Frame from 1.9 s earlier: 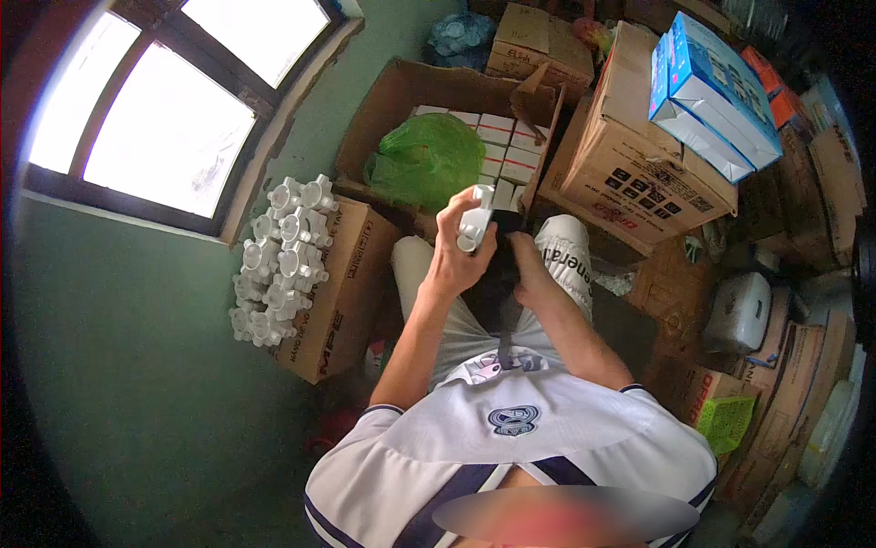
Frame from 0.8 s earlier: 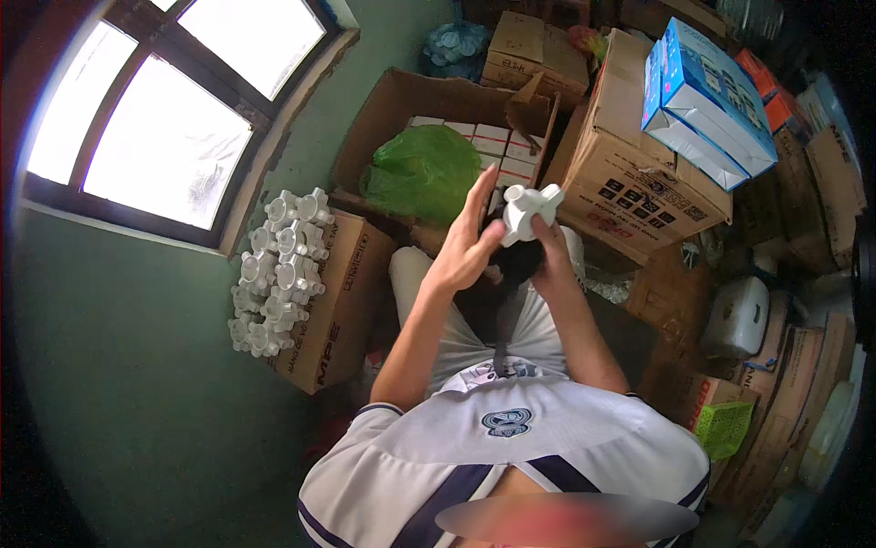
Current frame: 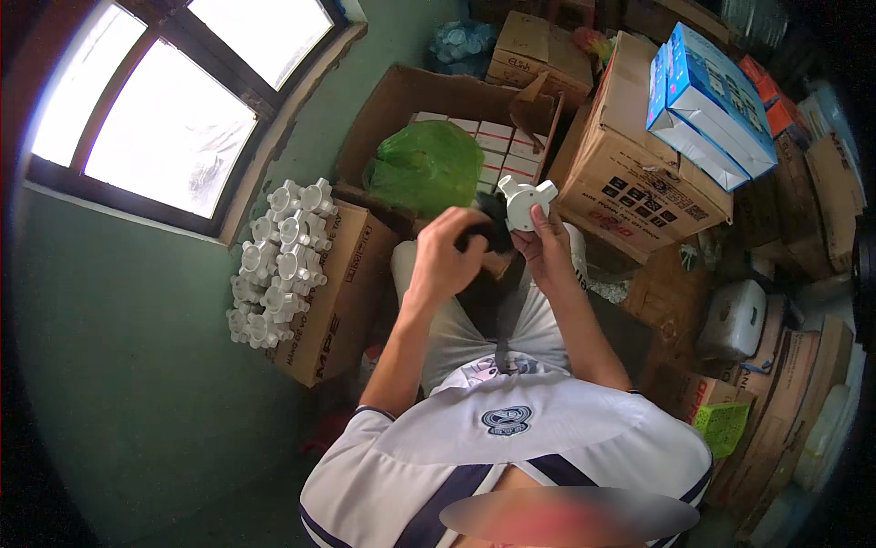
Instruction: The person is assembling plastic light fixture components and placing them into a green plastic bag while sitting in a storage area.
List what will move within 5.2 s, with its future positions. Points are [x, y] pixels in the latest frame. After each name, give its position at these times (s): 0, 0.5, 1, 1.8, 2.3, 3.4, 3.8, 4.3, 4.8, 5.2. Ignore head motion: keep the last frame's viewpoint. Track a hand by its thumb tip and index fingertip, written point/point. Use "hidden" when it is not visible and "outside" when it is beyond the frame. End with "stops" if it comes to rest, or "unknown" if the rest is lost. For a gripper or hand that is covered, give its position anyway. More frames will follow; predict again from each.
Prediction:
green plastic bag: [427, 167] [427, 167] [427, 167] [427, 167] [411, 168] [454, 173] [468, 193] [445, 162] [504, 157] [510, 231]
black cloth: [489, 227] [504, 195] [499, 260] [482, 296] [436, 301] [466, 212] [441, 305] [444, 264] [443, 271] [433, 173]
white plastic fitting: [526, 203] [530, 233] [548, 235] [501, 257] [440, 264] [485, 184] hidden hidden hidden hidden
left hand: [475, 239]/[482, 208] [507, 247]/[523, 215] [492, 244]/[495, 225] [481, 262]/[484, 255] [427, 280]/[426, 285] [473, 186]/[462, 183] [448, 262]/[448, 261] [442, 233]/[443, 232] [438, 242]/[438, 243] [418, 158]/[412, 161]
right hand: [536, 207]/[525, 199] [526, 234]/[527, 221] [540, 257]/[545, 234] [494, 289]/[512, 233] [396, 168]/[387, 150] [522, 196]/[520, 165] [531, 200]/[537, 169] [509, 67]/[505, 48] [560, 165]/[581, 127] [583, 245]/[616, 206]

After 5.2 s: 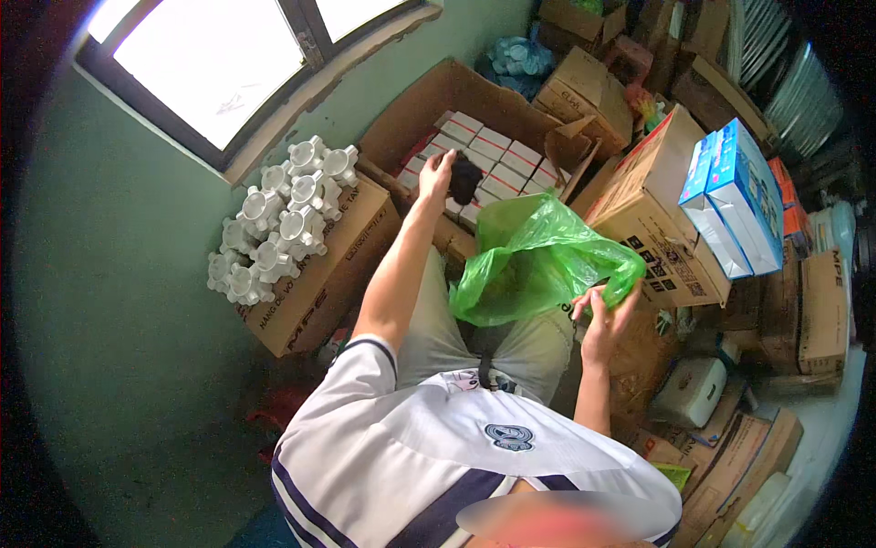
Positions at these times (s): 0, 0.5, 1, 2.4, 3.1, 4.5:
green plastic bag: [541, 260] [506, 235] [515, 181] [502, 229] stops
white plastic fitting: hidden hidden hidden [303, 238] [434, 249] hidden
left hand: [450, 156]/[441, 158] [361, 199]/[352, 189] [305, 232]/[287, 219] [357, 246]/[348, 231] [441, 264]/[430, 238] [285, 259]/[276, 245]
right hand: [596, 291]/[633, 264] [548, 169]/[562, 125] [575, 191]/[603, 158] [547, 275]/[559, 254] [553, 268]/[574, 243] [558, 272]/[582, 239]

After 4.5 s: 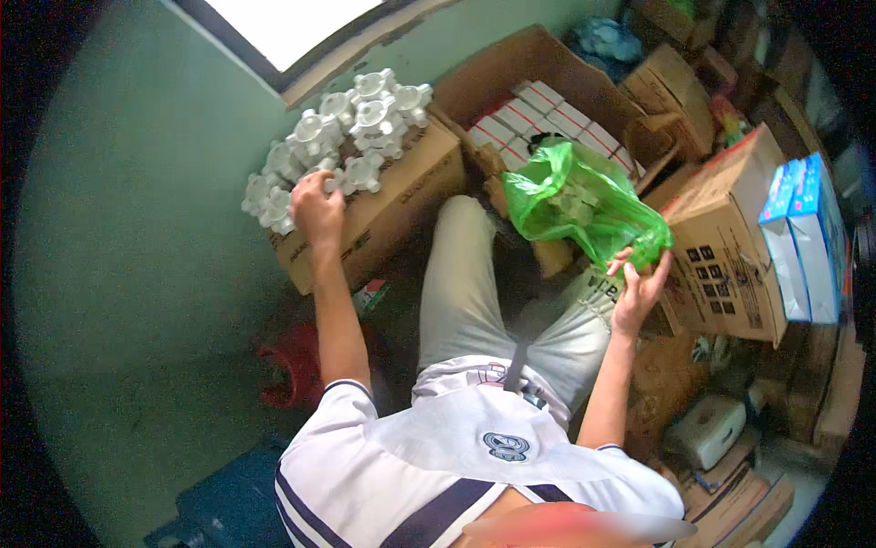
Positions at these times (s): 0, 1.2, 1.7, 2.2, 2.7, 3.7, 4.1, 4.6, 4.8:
green plastic bag: [582, 203] [566, 203] [567, 204] [574, 202] [569, 207] [563, 207] [566, 205] [572, 203] [570, 196]
white plastic fitting: hidden [330, 187] [327, 187] [540, 206] hidden hidden hidden hidden hidden
white plastic fitting: [279, 211] [279, 211] [279, 211] [279, 211] [279, 211] [285, 204] [289, 203] [475, 170] [584, 218]
left hand: [335, 190]/[329, 173] [455, 206]/[452, 185] [349, 204]/[341, 189] [526, 225]/[532, 215] [545, 229]/[550, 215] [303, 209]/[290, 190] [299, 216]/[292, 191] [462, 205]/[454, 171] [567, 221]/[586, 200]
right hand: [630, 264]/[659, 235] [613, 270]/[640, 237] [619, 262]/[647, 229] [619, 265]/[643, 233] [609, 277]/[635, 243] [618, 270]/[641, 237] stops

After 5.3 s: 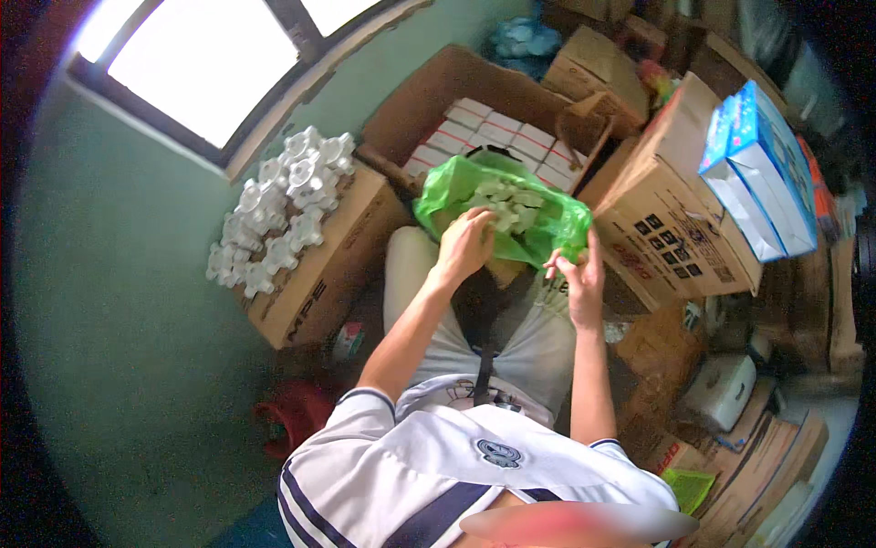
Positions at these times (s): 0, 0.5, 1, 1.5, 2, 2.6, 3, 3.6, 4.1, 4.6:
green plastic bag: [506, 208] [477, 213] [475, 213] [498, 203] [503, 209] [493, 214] [438, 191] stops
white plastic fitting: [309, 181] [309, 181] [309, 174] [408, 183] [516, 204] hidden hidden hidden hidden hidden
white plastic fitting: [335, 152] [335, 152] [335, 152] [335, 152] [335, 152] [335, 152] [335, 152] [337, 152] [487, 199] [513, 204]
left hand: [490, 230]/[495, 218] [307, 211]/[292, 196] [331, 188]/[314, 182] [411, 219]/[403, 197] [521, 212]/[515, 196] [328, 224]/[318, 212] [331, 229]/[317, 221] stops
right hand: [563, 258]/[582, 217] [572, 224]/[583, 193] [572, 245]/[590, 207] [568, 246]/[587, 208] [568, 263]/[585, 225] [577, 231]/[594, 208] [416, 187]/[415, 164] [355, 165]/[363, 156] [519, 215]/[528, 207] [523, 203]/[528, 191]

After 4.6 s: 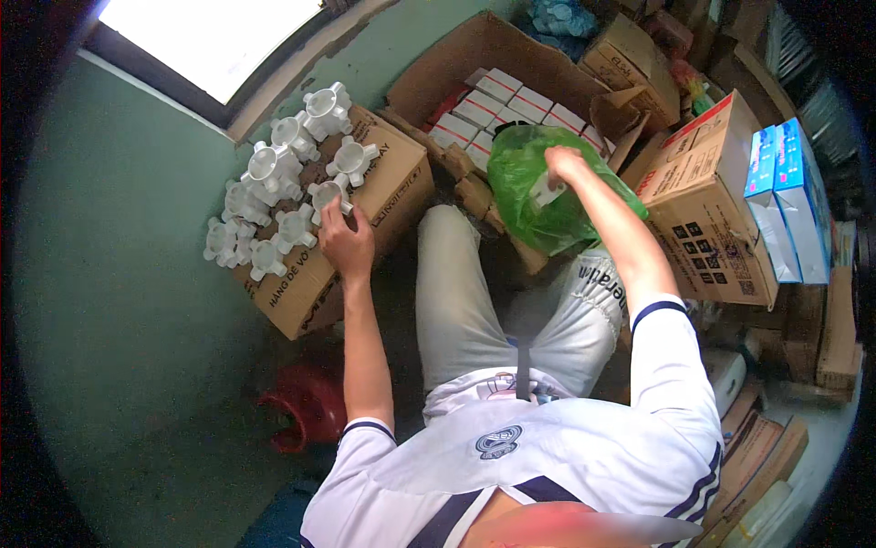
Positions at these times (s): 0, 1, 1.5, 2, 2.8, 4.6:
green plastic bag: [550, 189] [596, 175] [570, 190] [585, 204] [600, 197] [609, 178]
white plastic fitting: [328, 199] [578, 175] hidden hidden hidden hidden
white plastic fitting: [352, 160] [352, 160] [352, 160] [355, 155] [562, 190] hidden
white plastic fitting: [294, 226] [294, 226] [294, 226] [294, 226] [294, 226] [581, 218]
white plastic fitting: [267, 256] [267, 256] [267, 256] [267, 256] [267, 256] [552, 197]
left hand: [356, 205]/[339, 194] [569, 187]/[572, 168] [489, 187]/[502, 150] [374, 155]/[355, 135] [569, 202]/[565, 177] [497, 202]/[502, 198]
right hand: [556, 187]/[561, 174] [599, 190]/[619, 148] [622, 237]/[647, 210] [642, 226]/[676, 212] [626, 199]/[627, 191] [613, 202]/[631, 160]

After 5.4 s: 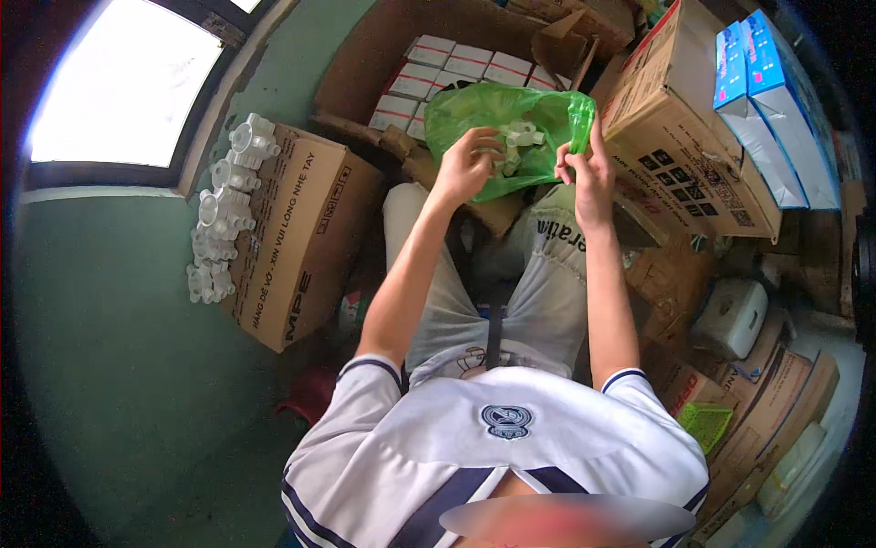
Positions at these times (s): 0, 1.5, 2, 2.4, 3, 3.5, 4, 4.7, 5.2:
green plastic bag: [506, 134] [517, 163] [507, 145] [505, 131] [481, 127] [425, 153] stops
white plastic fitting: [250, 138] [250, 138] [250, 138] [250, 138] [250, 138] [250, 138] [251, 131] [468, 113] hidden
left hand: [487, 155]/[495, 134] [514, 210]/[510, 212] [500, 238]/[492, 239] [500, 224]/[498, 230] [458, 122]/[423, 77] [273, 204]/[247, 192] [284, 244]/[281, 237] [288, 238]/[282, 237] [292, 238]/[283, 236]
right hand: [571, 155]/[586, 107] [594, 180]/[600, 184] [587, 164]/[582, 165] [585, 140]/[596, 105] [585, 143]/[579, 104] [342, 104]/[334, 81] [265, 133]/[275, 123] [462, 113]/[472, 100] [246, 212]/[271, 198]

